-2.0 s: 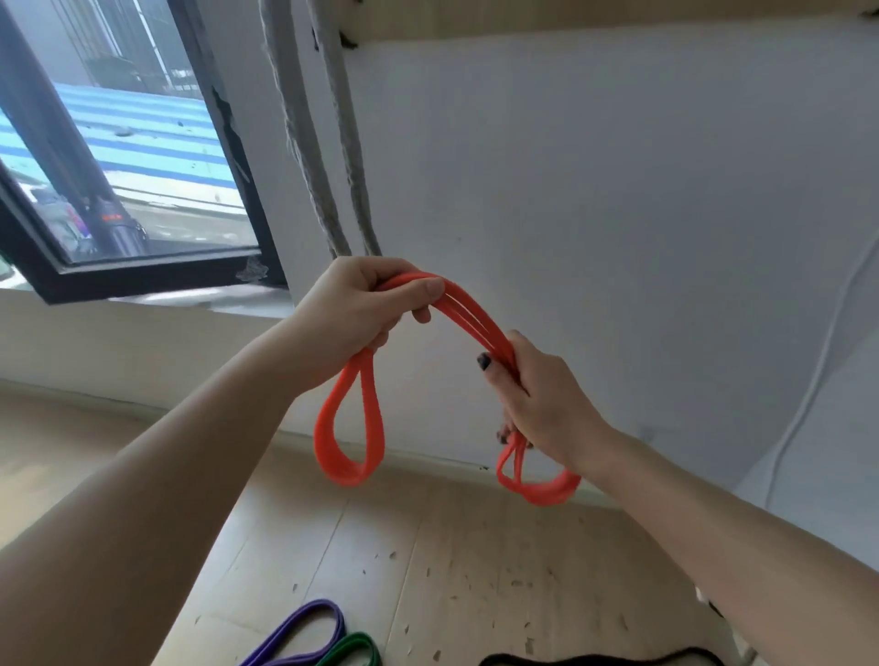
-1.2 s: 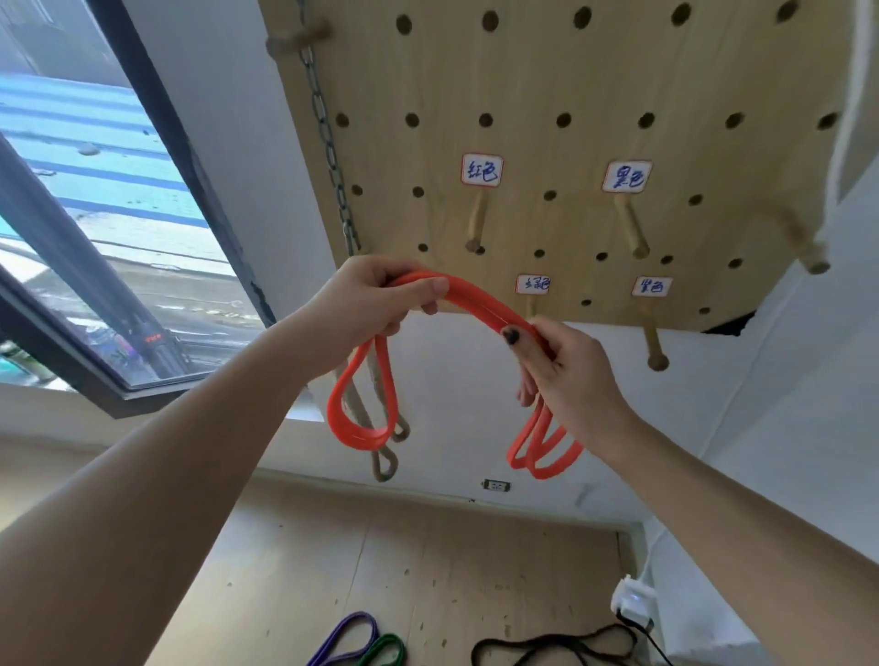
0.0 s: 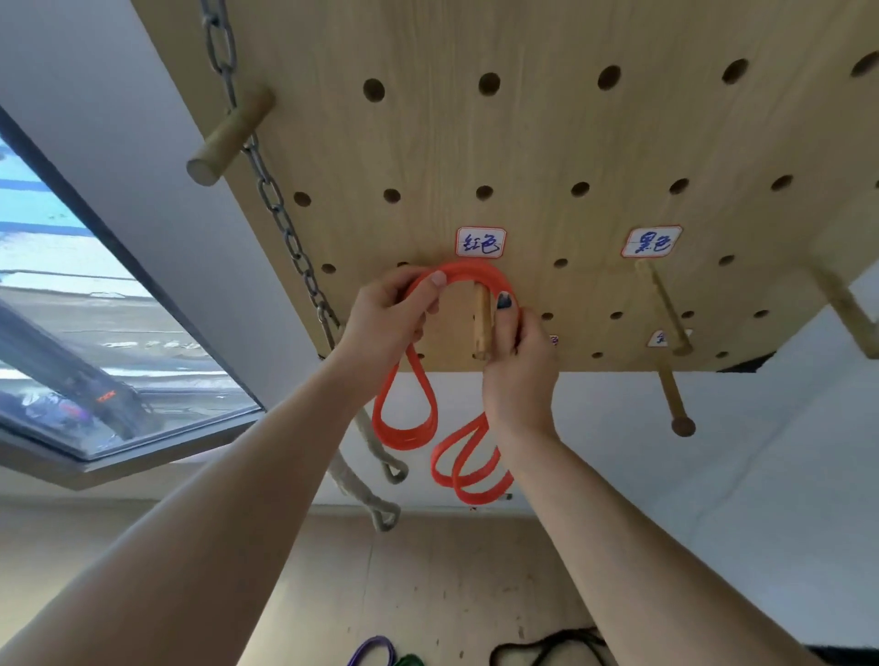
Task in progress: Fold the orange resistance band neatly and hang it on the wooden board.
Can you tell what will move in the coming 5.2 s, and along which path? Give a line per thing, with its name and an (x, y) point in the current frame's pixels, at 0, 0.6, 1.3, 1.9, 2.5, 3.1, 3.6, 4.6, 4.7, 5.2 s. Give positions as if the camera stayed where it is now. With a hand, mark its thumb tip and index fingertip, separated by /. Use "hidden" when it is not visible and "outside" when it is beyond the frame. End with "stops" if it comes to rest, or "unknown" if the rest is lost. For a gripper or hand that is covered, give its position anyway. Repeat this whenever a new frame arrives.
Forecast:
orange resistance band: (467, 271) (480, 264) (504, 271) (503, 263) (501, 267) (485, 263) stops
left hand: (438, 274)/(447, 293) (454, 282)/(451, 304) (465, 278)/(482, 257) (462, 268)/(476, 261) (460, 290)/(479, 256) (460, 356)/(456, 357) (508, 321)/(495, 342) (500, 330)/(486, 341) (506, 327)/(494, 332) (505, 325)/(496, 335)
right hand: (508, 299)/(484, 331) (507, 284)/(488, 297) (504, 288)/(513, 290) (492, 296)/(515, 277) (486, 334)/(533, 312) (482, 341)/(529, 323) (531, 340)/(527, 334) (511, 353)/(528, 336) (502, 351)/(519, 339) (518, 347)/(528, 341)

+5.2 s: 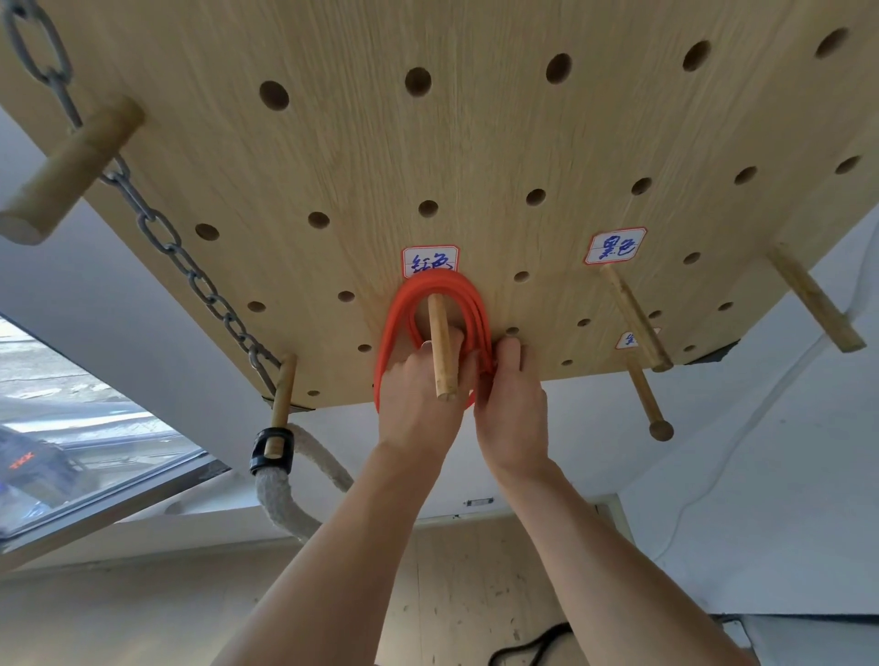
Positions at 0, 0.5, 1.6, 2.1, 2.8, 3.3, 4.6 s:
orange resistance band: (435, 282) (434, 280) (428, 281) (425, 278) (426, 277) (424, 277) (371, 307)
left hand: (468, 347)/(460, 358) (470, 350)/(469, 362) (462, 366)/(457, 374) (467, 352)/(455, 379) (454, 370)/(447, 366) (463, 376)/(438, 341) outside/(536, 640)
right hand: (485, 366)/(494, 358) (476, 369)/(488, 364) (482, 374)/(487, 372) (485, 370)/(490, 365) (483, 375)/(492, 365) (477, 387)/(497, 364) (592, 652)/(583, 626)

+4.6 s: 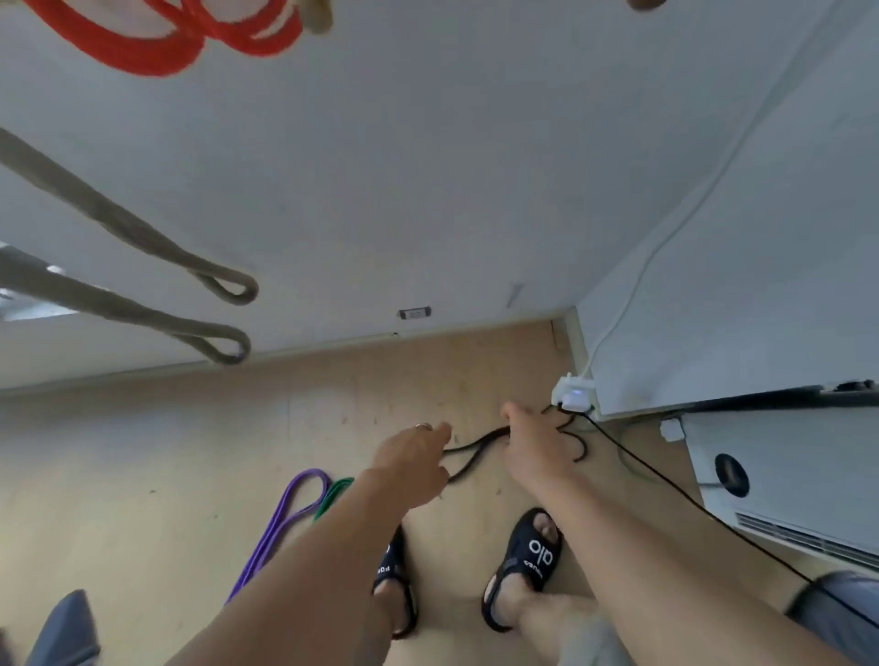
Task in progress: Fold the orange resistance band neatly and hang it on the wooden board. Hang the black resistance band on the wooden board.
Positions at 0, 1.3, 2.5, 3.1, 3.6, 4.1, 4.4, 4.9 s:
black resistance band: (486, 439) (477, 405) hidden hidden hidden hidden hidden hidden
left hand: (439, 463)/(446, 434) (475, 413)/(472, 399) unknown
right hand: (510, 442)/(504, 419) (489, 411)/(480, 394) unknown

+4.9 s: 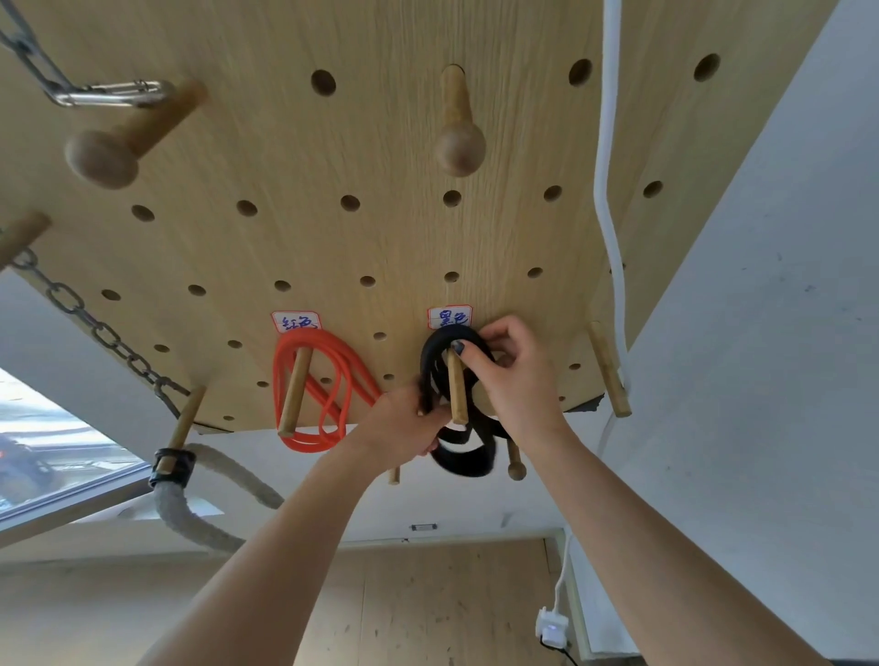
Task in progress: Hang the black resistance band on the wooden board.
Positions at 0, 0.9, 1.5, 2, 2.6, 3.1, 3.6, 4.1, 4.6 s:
left hand: (451, 399)/(445, 400) (416, 361)/(424, 329) (423, 372)/(450, 324) (427, 387)/(457, 338) (427, 386)/(458, 334) (428, 390)/(452, 323) (416, 394)/(450, 322) (429, 387)/(439, 324) (423, 394)/(414, 376)
right hand: (458, 342)/(475, 343) (460, 339)/(473, 348) (494, 400)/(497, 368) (454, 436)/(452, 387) (447, 403)/(486, 374) (453, 399)/(488, 381) (433, 401)/(488, 381) (468, 402)/(503, 391) (466, 410)/(482, 396)

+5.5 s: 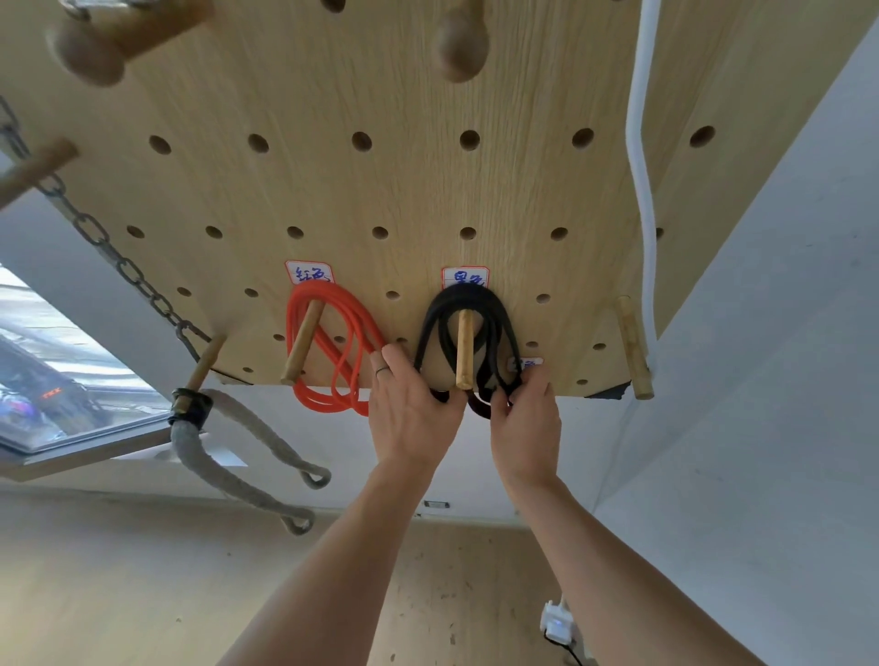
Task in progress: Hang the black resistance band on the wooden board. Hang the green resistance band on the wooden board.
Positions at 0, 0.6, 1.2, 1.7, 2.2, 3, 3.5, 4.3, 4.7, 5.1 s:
left hand: (461, 384)/(412, 361) (468, 374)/(459, 358) (450, 370)/(453, 364) (472, 357)/(465, 364) (460, 356)/(460, 354) (469, 354)/(465, 352) (483, 361)/(469, 350) (479, 393)/(469, 389) (449, 510)/(441, 511) outside/(268, 648)
right hand: (501, 389)/(521, 371) (494, 393)/(497, 392) (467, 408)/(465, 380) (471, 404)/(484, 386) (487, 412)/(506, 378) (486, 453)/(501, 431) (521, 408)/(534, 390) (522, 403)/(513, 419) (521, 510)/(511, 518) (315, 623)/(320, 623)

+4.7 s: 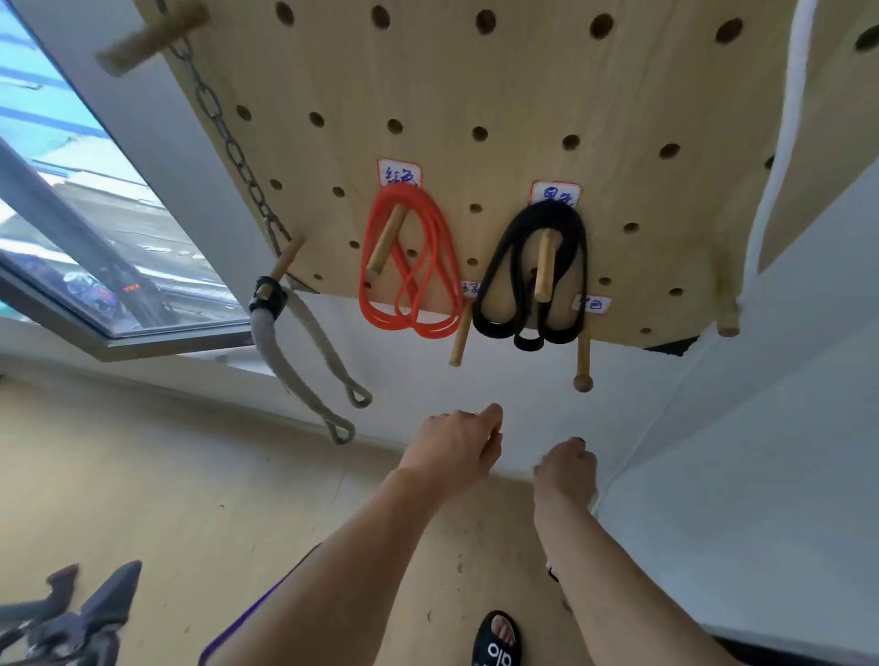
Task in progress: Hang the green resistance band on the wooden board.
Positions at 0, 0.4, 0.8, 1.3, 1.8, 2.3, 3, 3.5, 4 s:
green resistance band: hidden (289, 604) (289, 604) (255, 606) (215, 582) (43, 566) (323, 398) (453, 309) (475, 285)
left hand: (495, 428)/(487, 428) (308, 539)/(311, 526) (275, 623)/(276, 600) (290, 629)/(290, 614) (289, 609)/(280, 595) (267, 528)/(257, 504) (387, 401)/(387, 385) (448, 343)/(446, 321) (445, 337)/(452, 312)
right hand: (562, 443)/(549, 451) (354, 512)/(358, 514) (324, 601)/(322, 582) (312, 615)/(304, 603) (302, 593)/(293, 577) (289, 517)/(286, 502) (407, 408)/(414, 386) (472, 353)/(481, 332) (478, 340)/(479, 322)

